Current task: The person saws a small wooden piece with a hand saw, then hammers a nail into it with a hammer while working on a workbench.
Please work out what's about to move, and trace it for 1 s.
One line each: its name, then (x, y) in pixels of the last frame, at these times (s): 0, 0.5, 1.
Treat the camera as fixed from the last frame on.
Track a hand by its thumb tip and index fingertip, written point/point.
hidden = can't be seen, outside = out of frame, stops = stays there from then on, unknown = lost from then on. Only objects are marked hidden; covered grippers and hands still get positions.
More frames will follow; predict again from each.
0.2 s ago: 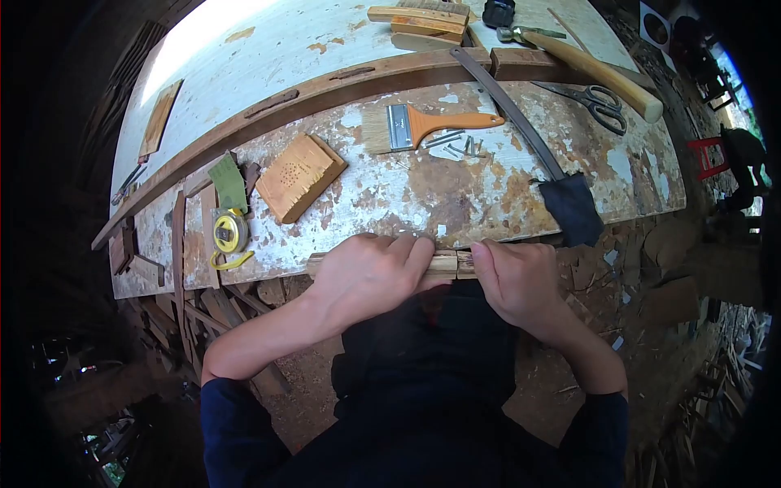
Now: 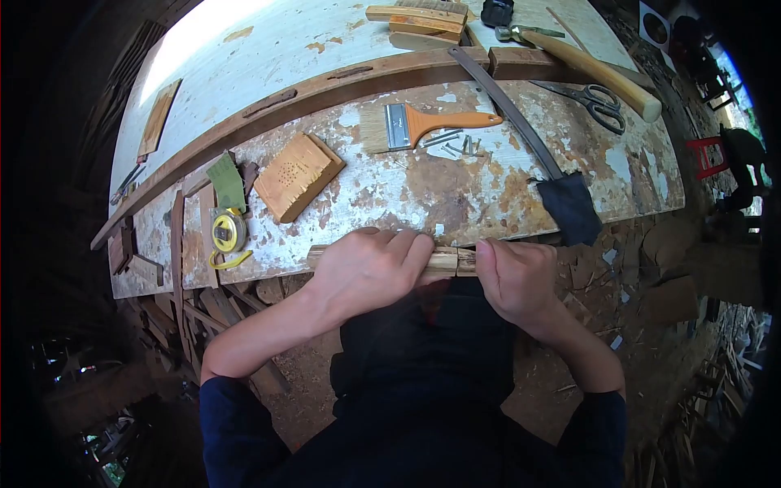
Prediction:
longer pale wooden piece: (388, 260) (438, 307) (377, 216)
short wooden piece: (471, 260) (473, 300) (520, 228)
left hand: (437, 276)/(407, 254) (455, 317)/(432, 284) (392, 234)/(376, 202)
right hand: (475, 245)/(486, 262) (489, 246)/(489, 261) (530, 207)/(531, 217)

